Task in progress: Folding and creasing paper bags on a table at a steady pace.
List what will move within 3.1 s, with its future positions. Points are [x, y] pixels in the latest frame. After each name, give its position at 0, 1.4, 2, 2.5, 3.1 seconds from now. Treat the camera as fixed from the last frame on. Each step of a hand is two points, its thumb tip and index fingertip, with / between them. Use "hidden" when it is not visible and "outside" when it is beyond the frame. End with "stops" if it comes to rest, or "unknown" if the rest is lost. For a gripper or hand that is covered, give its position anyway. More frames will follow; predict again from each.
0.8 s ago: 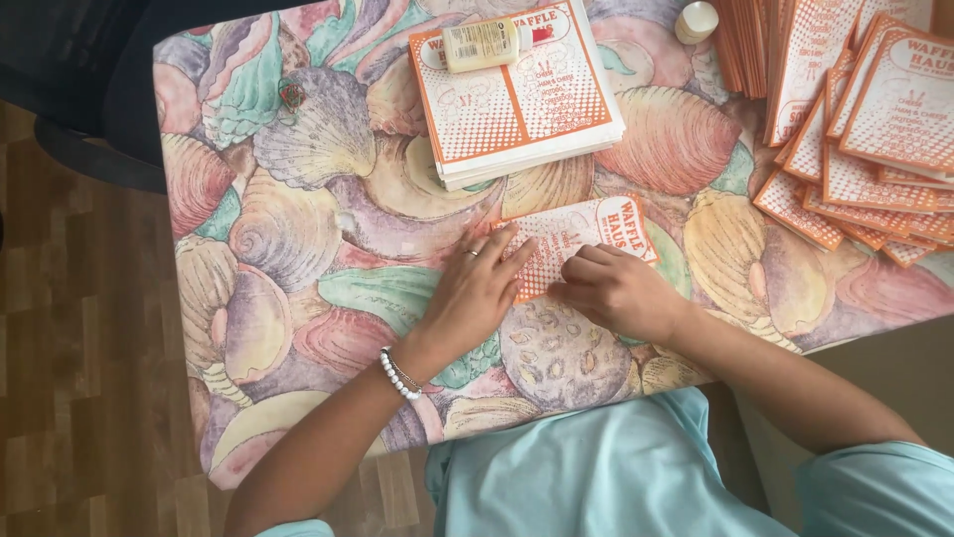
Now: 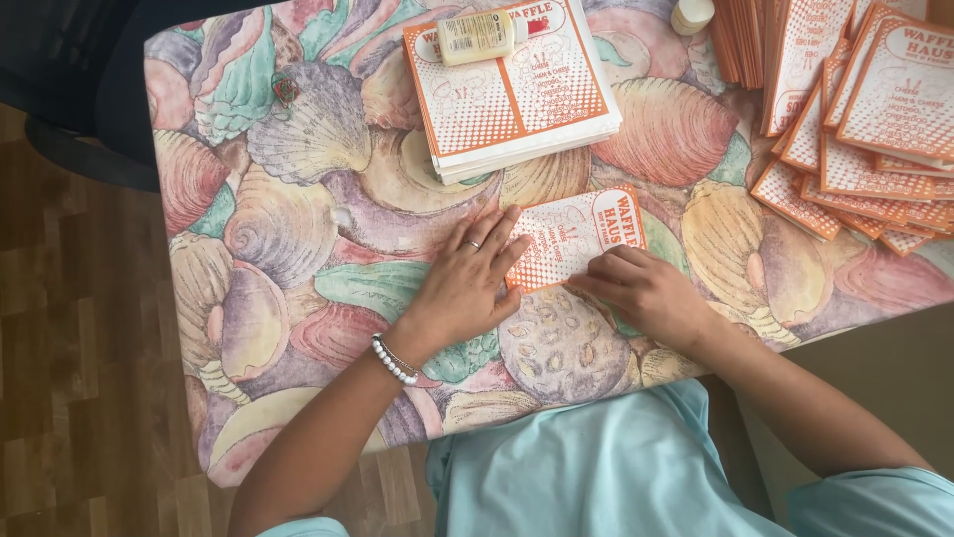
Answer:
left hand: [520, 292]/[529, 241] [518, 289]/[528, 235] [520, 290]/[527, 236] [521, 251]/[525, 230] [531, 214]/[523, 220]
right hand: [590, 285]/[578, 285] [639, 200]/[630, 197] [594, 268]/[573, 259] [628, 205]/[608, 190] [618, 214]/[617, 212]

